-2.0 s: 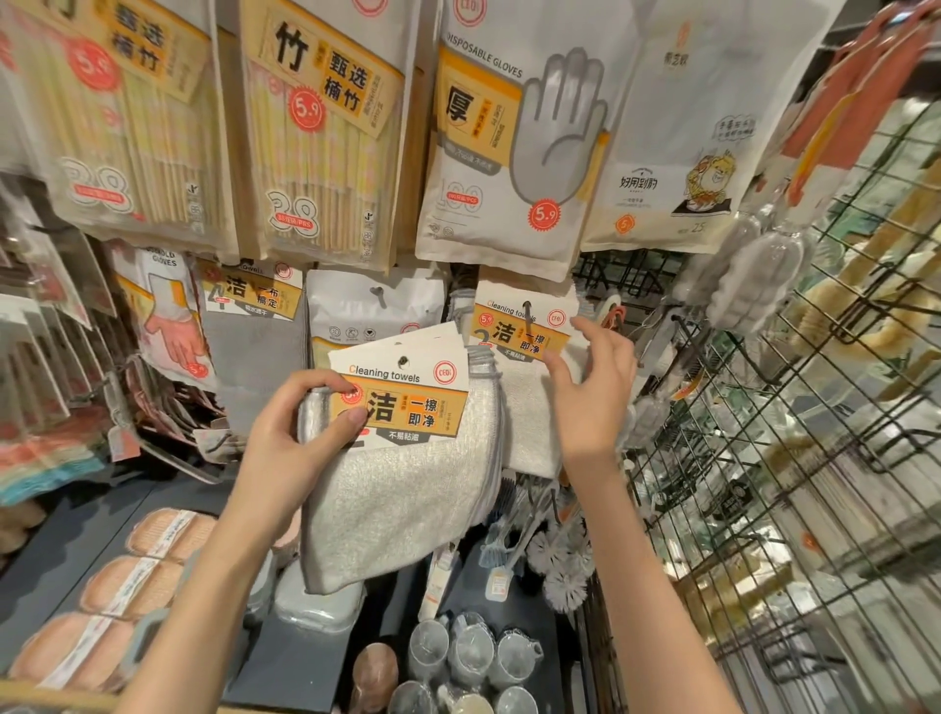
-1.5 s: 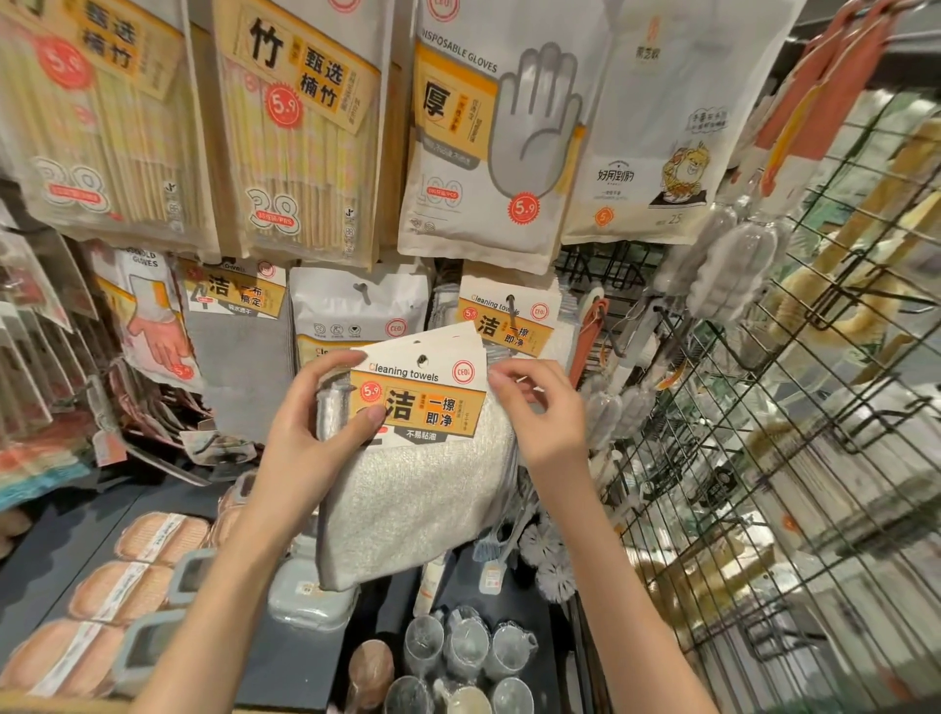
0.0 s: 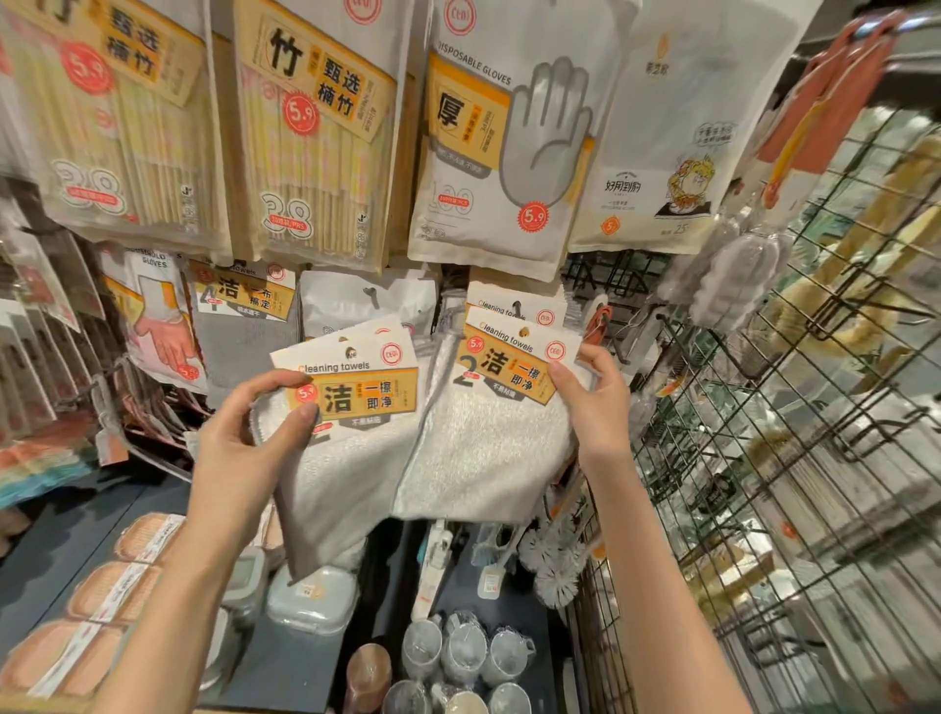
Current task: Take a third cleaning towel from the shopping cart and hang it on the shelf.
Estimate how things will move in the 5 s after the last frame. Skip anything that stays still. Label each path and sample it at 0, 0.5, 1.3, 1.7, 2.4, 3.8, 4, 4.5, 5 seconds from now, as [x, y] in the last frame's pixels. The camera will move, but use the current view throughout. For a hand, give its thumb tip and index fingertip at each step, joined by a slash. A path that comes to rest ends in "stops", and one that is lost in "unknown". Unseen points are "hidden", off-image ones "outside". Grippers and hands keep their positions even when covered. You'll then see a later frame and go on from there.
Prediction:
grey-edged cleaning towel pack: [493, 423] [497, 413] [504, 373] [512, 372] [528, 305] [528, 305] [528, 305] hidden hidden
grey-edged cleaning towel pack: [346, 446] [347, 441] [368, 439] [385, 446] [426, 463] [499, 411] [493, 412] [498, 390] [496, 381]
left hand: [314, 404]/[305, 381] [299, 400]/[291, 376] [318, 394]/[311, 369] [340, 402]/[335, 377] [397, 414]/[369, 353] [302, 396]/[299, 362] [294, 392]/[292, 359] [291, 389]/[288, 355] [278, 387]/[276, 355]
right hand: [549, 361]/[560, 347] [547, 349]/[559, 331] [544, 325]/[559, 304] [541, 331]/[574, 306] [474, 397]/[491, 358] [553, 350]/[574, 328] [548, 353]/[568, 333] [548, 330]/[567, 319] [545, 329]/[564, 321]

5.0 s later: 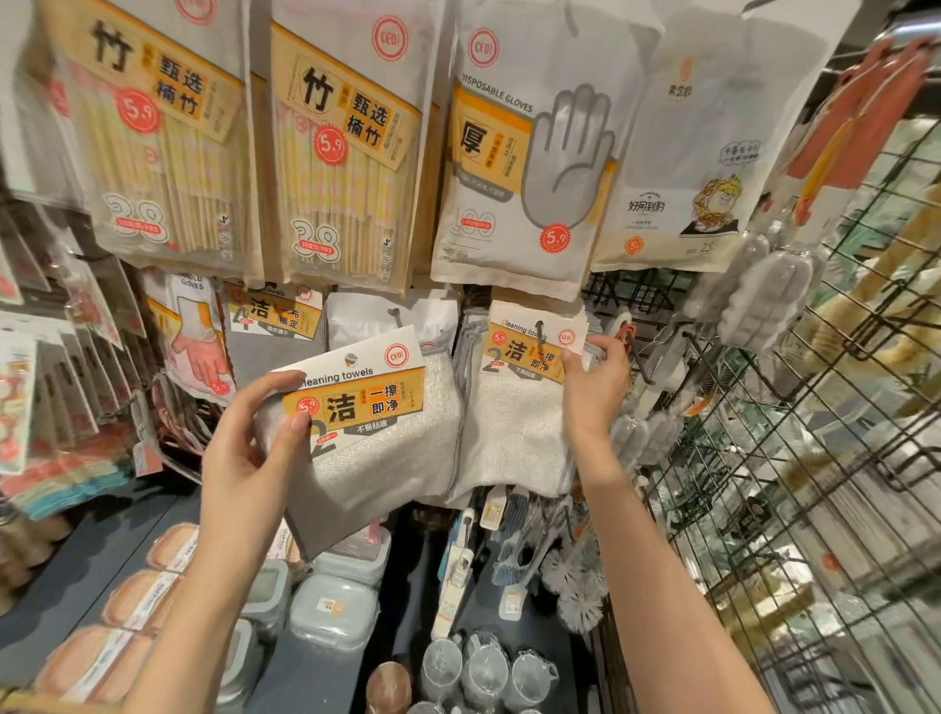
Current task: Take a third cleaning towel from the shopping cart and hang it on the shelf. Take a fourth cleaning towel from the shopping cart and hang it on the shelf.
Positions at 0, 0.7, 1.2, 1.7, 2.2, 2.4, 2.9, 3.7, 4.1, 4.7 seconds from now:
grey-edged cleaning towel pack: [518, 400] [550, 395] [550, 395] hidden hidden hidden hidden hidden hidden hidden
grey-edged cleaning towel pack: [369, 437] [441, 459] [505, 443] [513, 431] [517, 418] [519, 413] [523, 407] [518, 415] [518, 415] hidden
left hand: [304, 408]/[303, 378] [393, 411]/[392, 376] [490, 379]/[477, 338] [498, 361]/[490, 326] [494, 368]/[510, 336] [494, 375]/[508, 332] [508, 386]/[508, 333] [284, 547]/[246, 454] unknown
right hand: [568, 348]/[587, 340] [546, 381]/[550, 366] [567, 388]/[587, 365] [575, 371]/[592, 351] [569, 361]/[586, 350] [566, 353]/[585, 346] [573, 357]/[589, 344] [318, 527]/[347, 441] outside unknown

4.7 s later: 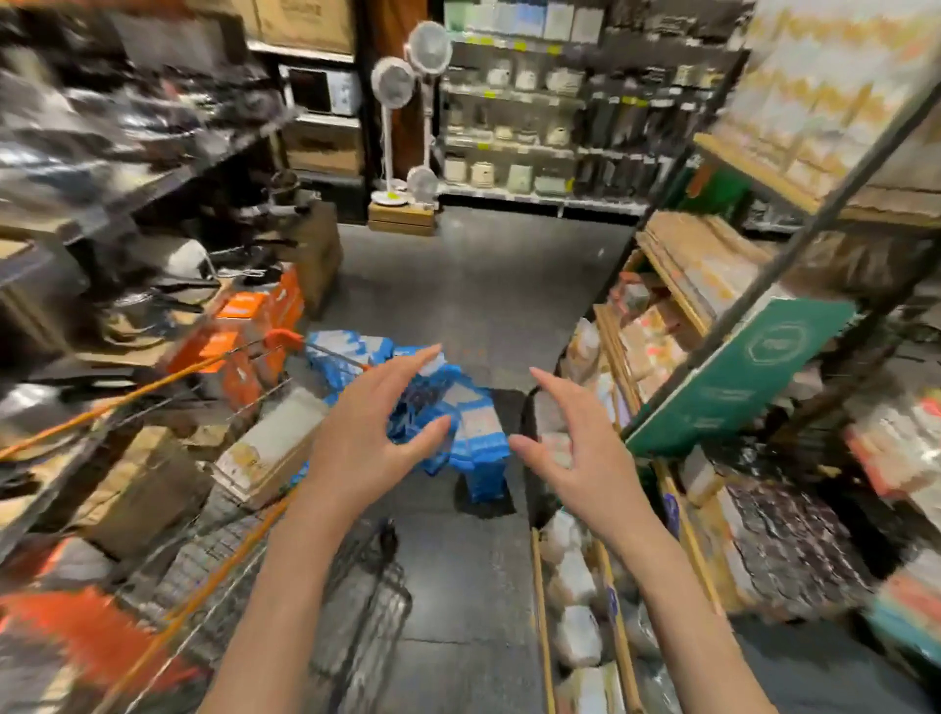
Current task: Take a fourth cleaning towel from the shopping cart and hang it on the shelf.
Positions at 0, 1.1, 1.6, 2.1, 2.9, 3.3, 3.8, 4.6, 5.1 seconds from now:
left hand: [450, 422]/[446, 346] [215, 402]/[178, 384] [238, 458]/[210, 461] [252, 465]/[209, 498] [249, 463]/[220, 470] [249, 467]/[221, 471] [253, 468]/[219, 477] [253, 463]/[232, 469] [246, 453]/[226, 453]
right hand: [509, 434]/[524, 365] [229, 412]/[213, 388] [245, 454]/[236, 439] [256, 462]/[250, 450] [252, 451]/[247, 447] [257, 458]/[247, 451] [260, 461]/[247, 450] [261, 459]/[249, 448] [253, 450]/[242, 438]

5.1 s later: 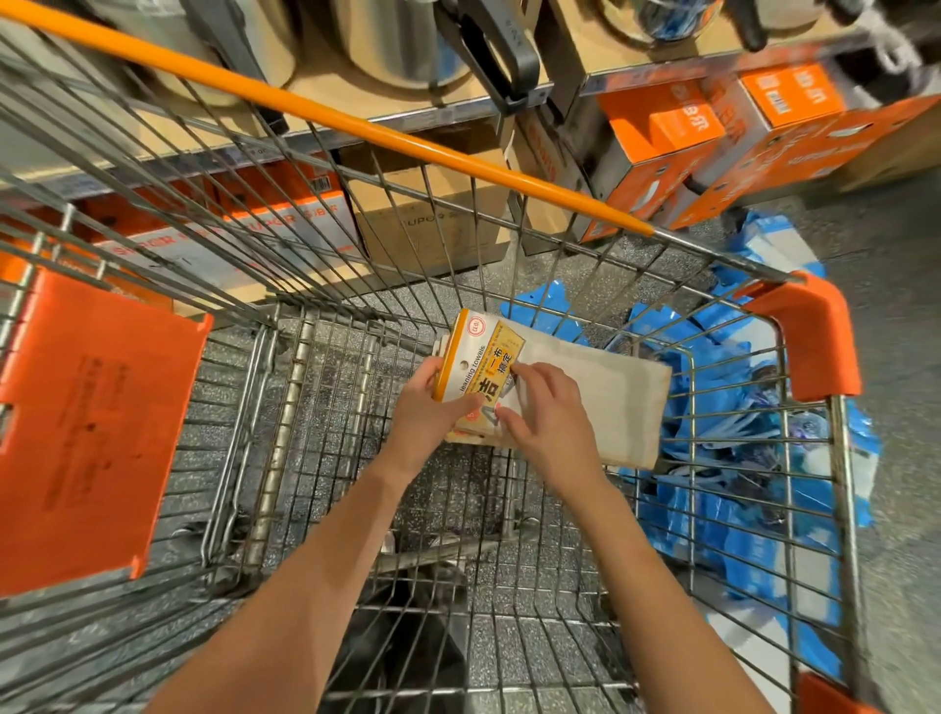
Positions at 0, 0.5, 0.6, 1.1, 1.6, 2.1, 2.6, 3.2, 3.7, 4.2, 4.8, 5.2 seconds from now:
long white cleaning towel pack: [556, 392] [538, 385] [548, 389] [689, 561] hidden hidden hidden hidden hidden hidden hidden hidden
left hand: [485, 399]/[469, 367] [487, 386]/[470, 342] [492, 386]/[480, 318] [561, 448]/[643, 169] unknown
right hand: [500, 405]/[516, 361] [537, 370]/[577, 288] [541, 374]/[586, 260] [634, 505]/[713, 296] unknown

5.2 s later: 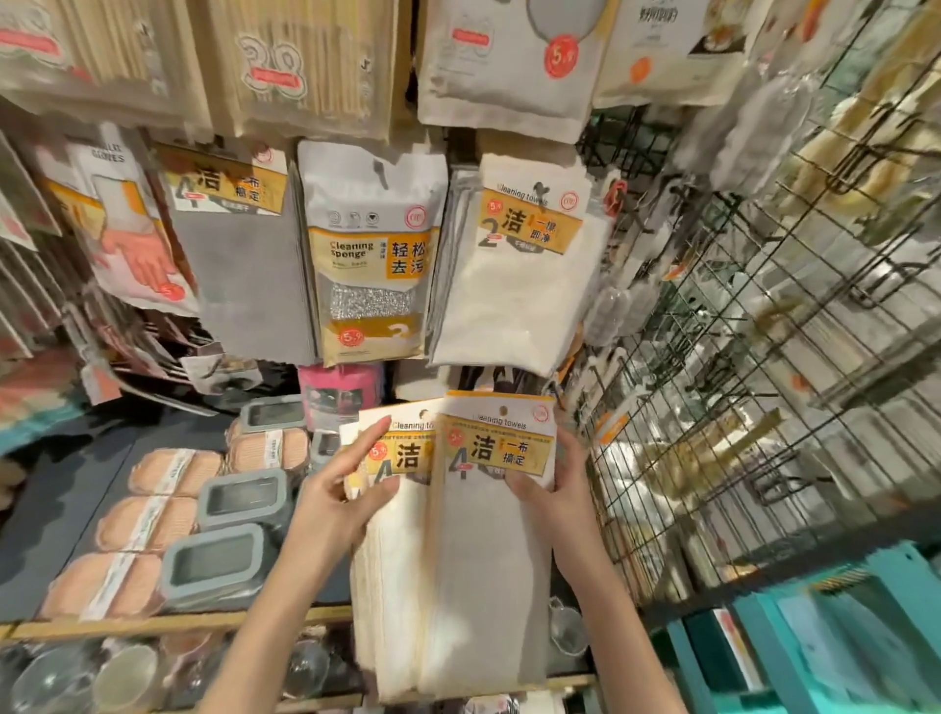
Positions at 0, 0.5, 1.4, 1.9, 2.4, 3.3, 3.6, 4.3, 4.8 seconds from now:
long white cleaning towel pack: [490, 542] [483, 524] [485, 504] [451, 463] [444, 452] [445, 443] [444, 420] [416, 350] [416, 350]
long white cleaning towel pack: [397, 545] [407, 536] [413, 522] [367, 512] [343, 511] [339, 520] [351, 517] [400, 502] [411, 502]
left hand: [399, 482]/[389, 417] [408, 482]/[399, 428] [395, 482]/[385, 439] [340, 477]/[324, 437] [311, 477]/[291, 438] [306, 486]/[288, 446] [317, 483]/[299, 440] [367, 463]/[353, 410] [382, 454]/[363, 412]
right hand: [506, 478]/[541, 427] [500, 461]/[526, 425] [497, 458]/[516, 426] [462, 412]/[478, 390] [458, 396]/[474, 373] [460, 383]/[471, 373] [457, 372]/[473, 366] [437, 395]/[432, 403] [429, 439]/[438, 418]

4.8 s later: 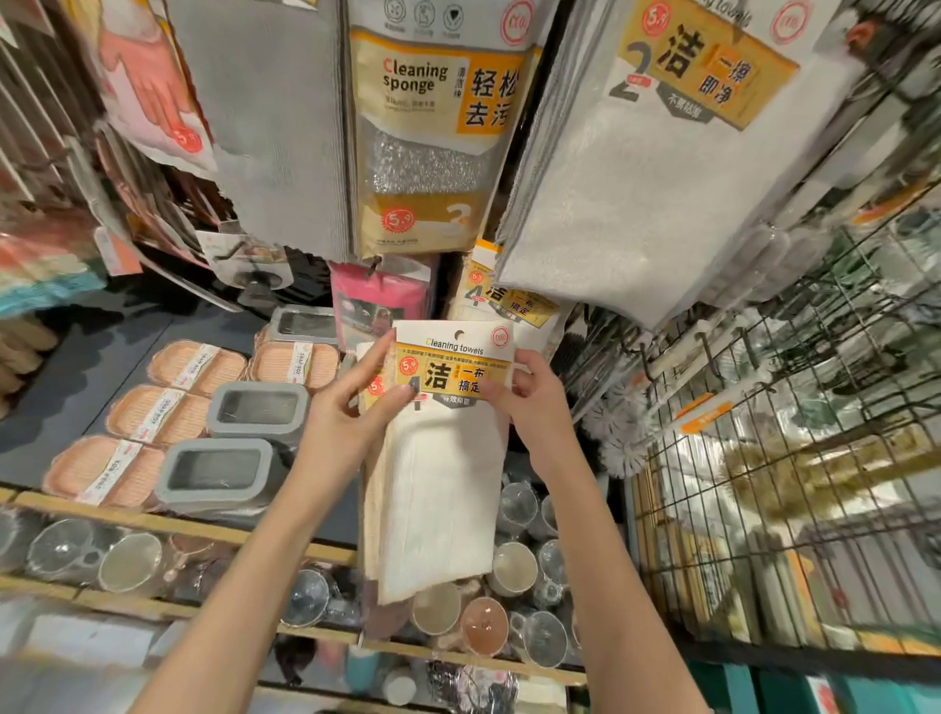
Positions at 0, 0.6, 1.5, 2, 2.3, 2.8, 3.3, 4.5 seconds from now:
long white cleaning towel pack: [441, 459] [473, 463] [488, 405] [480, 390] [485, 399] [491, 394] [495, 379] [490, 360]
bunch of white cleaning towel packs: [372, 478] [399, 486] [367, 459] [350, 463] [351, 465] [352, 463] [360, 460] [371, 454]
left hand: [413, 390]/[396, 328] [422, 392]/[415, 336] [331, 393]/[323, 343] [312, 398]/[307, 350] [311, 401]/[304, 350] [310, 400]/[296, 348] [310, 394]/[294, 341] [327, 391]/[312, 338]
right hand: [478, 384]/[494, 358] [506, 384]/[517, 360] [539, 334]/[556, 315] [533, 332]/[554, 311] [527, 340]/[549, 321] [541, 331]/[561, 314] [538, 328]/[562, 311] [534, 307]/[556, 310]

